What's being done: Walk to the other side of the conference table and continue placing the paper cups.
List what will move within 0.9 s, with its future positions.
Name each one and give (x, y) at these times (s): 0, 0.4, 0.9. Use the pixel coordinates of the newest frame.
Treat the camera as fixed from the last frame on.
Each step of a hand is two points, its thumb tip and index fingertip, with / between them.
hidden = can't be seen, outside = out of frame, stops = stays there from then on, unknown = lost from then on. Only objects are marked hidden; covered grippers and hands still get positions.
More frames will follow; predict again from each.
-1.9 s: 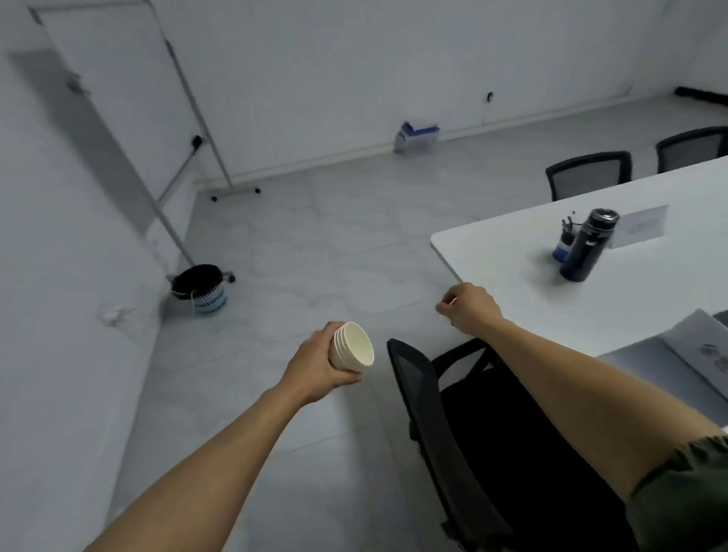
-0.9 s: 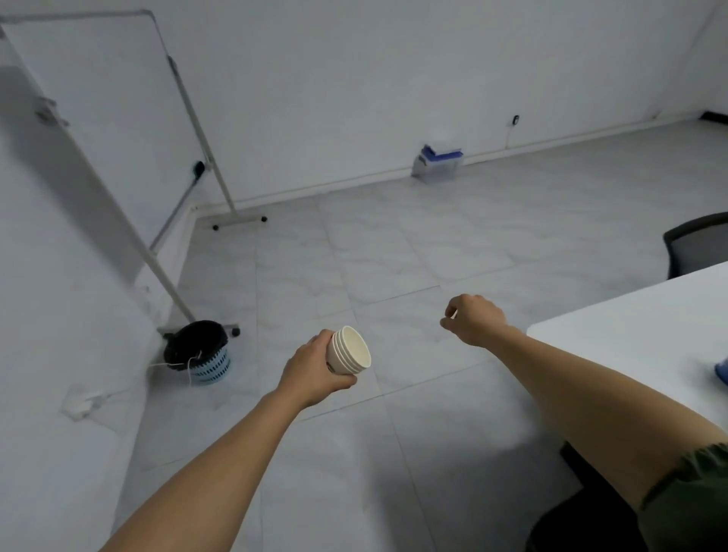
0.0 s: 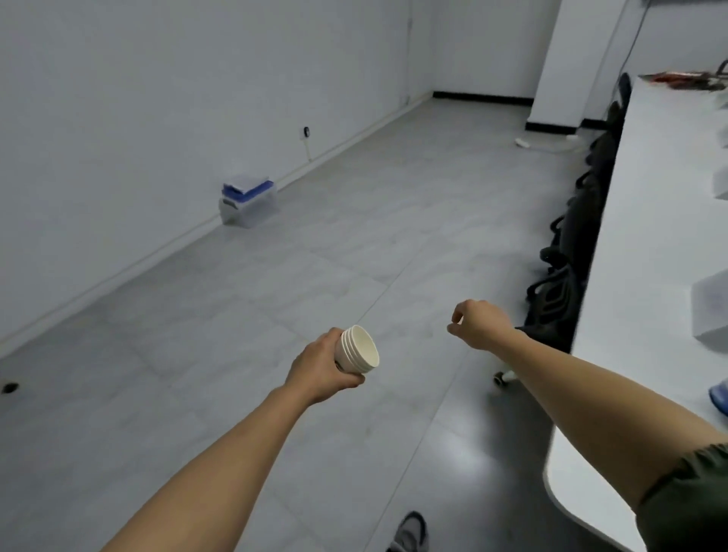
stack of white paper cups: (356, 349) (390, 233) (453, 168)
left hand: (364, 380)/(351, 343) (391, 253)/(386, 231) (449, 179)/(454, 165)
right hand: (450, 327)/(455, 326) (460, 236)/(466, 238) (517, 182)/(521, 187)

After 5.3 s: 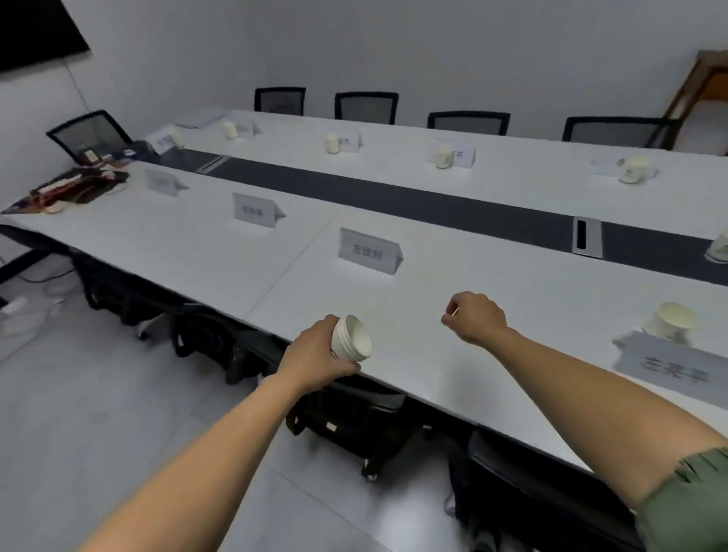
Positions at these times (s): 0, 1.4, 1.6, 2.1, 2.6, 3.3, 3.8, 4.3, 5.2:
stack of white paper cups: (350, 339) (266, 226) (289, 219) (325, 217) (335, 226) (319, 246) (293, 228) (172, 224) (92, 210)
white paper cup: hidden hidden hidden hidden (352, 231) (378, 232) stops
left hand: (360, 366)/(348, 332) (264, 240)/(267, 220) (285, 233)/(291, 213) (323, 229)/(327, 213) (334, 237)/(342, 220) (317, 253)/(320, 242) (292, 238)/(294, 224) (174, 236)/(172, 217) (92, 221)/(94, 204)
right hand: (449, 318)/(451, 319) (331, 230)/(336, 232) (342, 225)/(348, 229) (338, 219)/(344, 222) (360, 227)/(360, 228) (385, 228)/(388, 234) (359, 216)/(364, 220) (244, 213)/(251, 217) (158, 204)/(164, 207)

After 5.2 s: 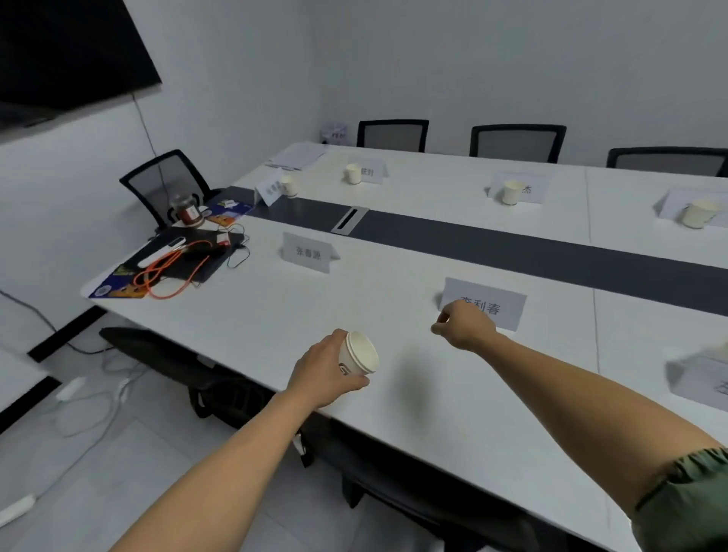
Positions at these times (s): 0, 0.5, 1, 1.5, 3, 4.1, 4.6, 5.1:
stack of white paper cups: (357, 354) (386, 296) (422, 275) (441, 275) (373, 292) (138, 285) (169, 242) (202, 230)
white paper cup: hidden hidden hidden (449, 282) (489, 277) stops
left hand: (368, 380)/(352, 341) (391, 314)/(383, 286) (424, 292)/(422, 269) (444, 291)/(441, 271) (378, 306)/(372, 282) (134, 302)/(134, 274) (165, 255)/(170, 239) (190, 241)/(203, 223)
right hand: (435, 329)/(441, 333) (438, 288)/(445, 296) (436, 278)/(440, 282) (460, 280)/(458, 278) (448, 269)/(453, 276) (195, 272)/(200, 275) (185, 241)/(192, 246) (213, 230)/(216, 233)

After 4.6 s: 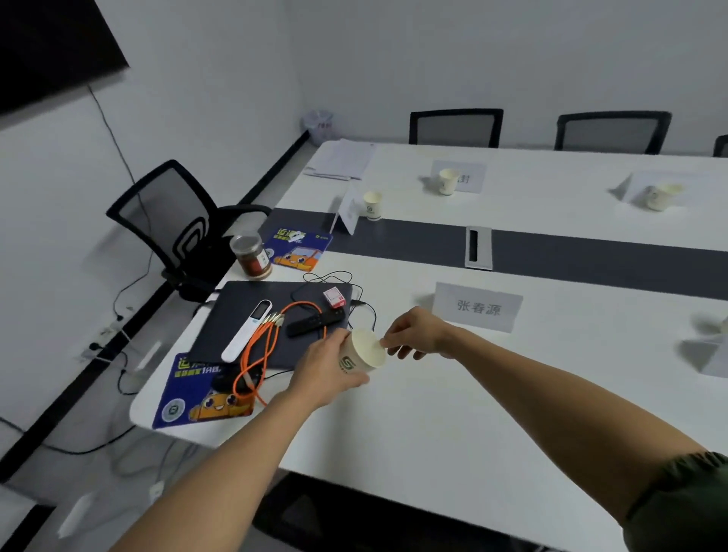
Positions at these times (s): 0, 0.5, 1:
stack of white paper cups: (361, 352) (383, 315) (461, 259)
left hand: (368, 379)/(354, 344) (381, 339)/(378, 302) (398, 322)/(395, 304)
right hand: (382, 344)/(386, 348) (404, 313)/(404, 316) (482, 261)/(480, 265)

